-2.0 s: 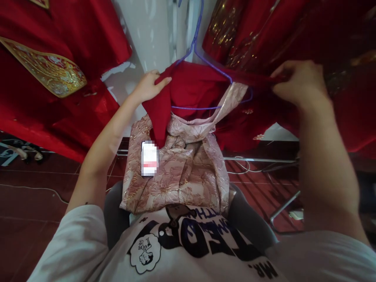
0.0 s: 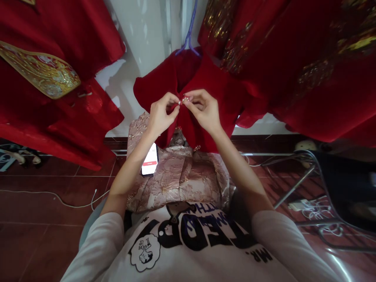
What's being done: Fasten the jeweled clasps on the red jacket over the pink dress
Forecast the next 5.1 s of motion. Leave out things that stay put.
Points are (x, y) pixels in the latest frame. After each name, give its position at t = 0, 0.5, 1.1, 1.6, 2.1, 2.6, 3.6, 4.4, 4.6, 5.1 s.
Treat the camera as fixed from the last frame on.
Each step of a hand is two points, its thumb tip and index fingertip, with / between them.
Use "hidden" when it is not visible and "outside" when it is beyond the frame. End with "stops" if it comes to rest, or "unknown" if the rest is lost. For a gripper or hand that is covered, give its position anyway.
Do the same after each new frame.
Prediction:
red jacket with jeweled clasps: (189, 89) (190, 89) (189, 89) (189, 96) stops
left hand: (179, 108)/(179, 104) (186, 108)/(184, 104) (186, 105)/(188, 103) (188, 121)/(190, 123) (173, 123)/(172, 120) (158, 119)/(159, 115) (164, 119)/(165, 115) (161, 138)/(160, 134) (163, 140)/(163, 136) (161, 140)/(163, 139)
right hand: (183, 102)/(183, 96) (184, 103)/(186, 95) (184, 112)/(191, 92) (194, 124)/(198, 108) (170, 128)/(179, 120) (176, 122)/(181, 117) (173, 116)/(172, 111) (187, 138)/(184, 136) (183, 139)/(183, 137) (170, 140)/(172, 138)

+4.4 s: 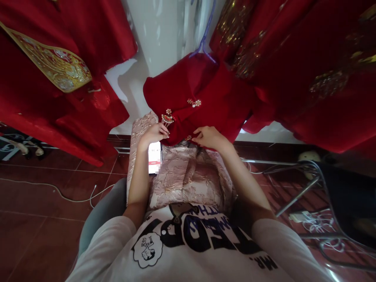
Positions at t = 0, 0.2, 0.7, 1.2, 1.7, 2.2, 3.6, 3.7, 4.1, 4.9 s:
left hand: (167, 137)/(166, 133) (168, 140)/(169, 136) (167, 139)/(169, 138) (169, 138)/(170, 138) (172, 139)/(168, 137) (175, 138)/(168, 132) (177, 139)/(171, 135) (178, 139)/(171, 135) (169, 113)/(171, 119) (188, 113)/(189, 109)
right hand: (192, 139)/(190, 137) (188, 140)/(188, 137) (176, 140)/(178, 138) (175, 136)/(173, 136) (175, 136)/(175, 137) (176, 135)/(176, 135) (176, 138)/(175, 136) (176, 138)/(175, 135) (180, 144)/(180, 136) (196, 152)/(192, 147)

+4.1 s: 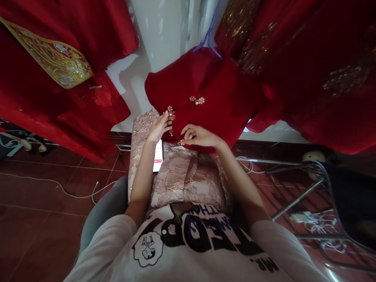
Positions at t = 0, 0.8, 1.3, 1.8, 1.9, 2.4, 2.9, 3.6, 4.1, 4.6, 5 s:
red jacket with jeweled clasps: (201, 98) (202, 98) (213, 99) (211, 96) (211, 95) (212, 97) (213, 95) (206, 79) (201, 80) stops
left hand: (171, 111)/(173, 117) (191, 111)/(192, 107) (199, 103)/(201, 101) (197, 104)/(200, 99) (197, 102)/(200, 101) (199, 105)/(202, 98) (197, 104)/(201, 104) (184, 98)/(180, 100) (180, 78)/(169, 78) (177, 79)/(170, 77) (181, 85)/(171, 80)
right hand: (181, 143)/(182, 135) (198, 152)/(194, 147) (201, 148)/(200, 142) (212, 105)/(215, 105) (210, 107)/(213, 107) (223, 95)/(223, 97) (220, 96)/(219, 100) (193, 80)/(206, 78) unknown

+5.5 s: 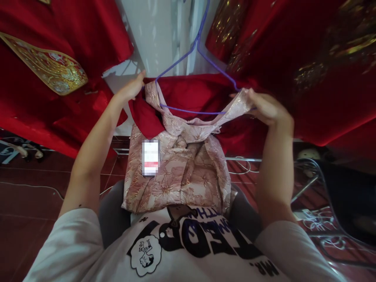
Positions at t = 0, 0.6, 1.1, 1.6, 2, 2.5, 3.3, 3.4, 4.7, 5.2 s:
red jacket with jeweled clasps: (193, 94) (191, 104) stops
left hand: (145, 68)/(147, 87) (161, 80)/(157, 84) (146, 87)/(144, 93) (145, 110)/(140, 113) (151, 127)/(151, 125) (173, 113)/(176, 115) (173, 116)/(175, 118) (173, 116)/(174, 118) (140, 104)/(133, 102) (136, 101)/(133, 99)
right hand: (245, 84)/(231, 101) (249, 94)/(247, 89) (246, 95)/(244, 88) (247, 115)/(242, 113) (239, 127)/(240, 118) (247, 105)/(246, 103) (257, 108)/(255, 104) (256, 109)/(255, 105) (232, 77)/(233, 85) (233, 79)/(233, 86)

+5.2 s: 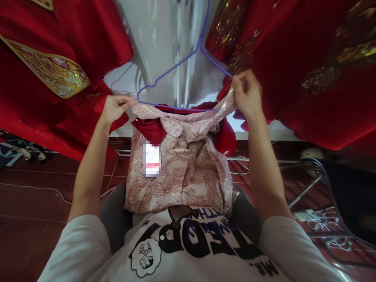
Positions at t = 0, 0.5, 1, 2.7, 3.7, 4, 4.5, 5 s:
red jacket with jeweled clasps: (200, 107) (200, 107) (197, 112) (194, 88) (197, 92) stops
pink brocade dress: (183, 164) (182, 163) (184, 164) (184, 175) stops
left hand: (137, 103)/(133, 101) (153, 85)/(148, 84) (148, 116)/(142, 111) (161, 84)/(154, 87) (170, 100)/(162, 97) (170, 100)/(163, 96) (191, 95)/(183, 94) (189, 107)/(187, 101)
right hand: (233, 79)/(233, 86) (232, 82)/(233, 88) (233, 80)/(234, 88) (235, 69)/(250, 49) (248, 97)/(243, 94) (195, 111)/(198, 110) (191, 105)/(195, 98) (192, 108)/(193, 98)

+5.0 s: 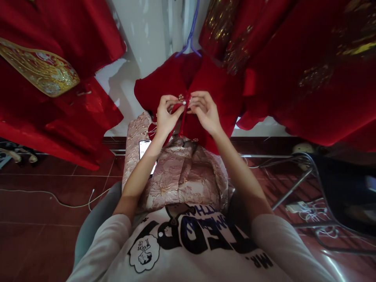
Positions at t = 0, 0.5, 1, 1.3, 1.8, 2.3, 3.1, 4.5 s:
red jacket with jeweled clasps: (189, 89) (189, 89) (189, 90) (190, 90) (188, 91) (190, 95) (189, 99) (190, 98)
left hand: (183, 105)/(181, 99) (186, 111)/(187, 104) (188, 109)/(187, 107) (186, 108)/(186, 109) (186, 119)/(190, 108) (183, 124)/(187, 117) (161, 118)/(165, 117) (162, 118)/(165, 116)
right hand: (186, 106)/(187, 96) (188, 105)/(188, 99) (187, 106)/(189, 97) (188, 107)/(189, 97) (182, 119)/(190, 93) (204, 126)/(209, 114) (169, 131)/(176, 125) (168, 116)/(167, 107)

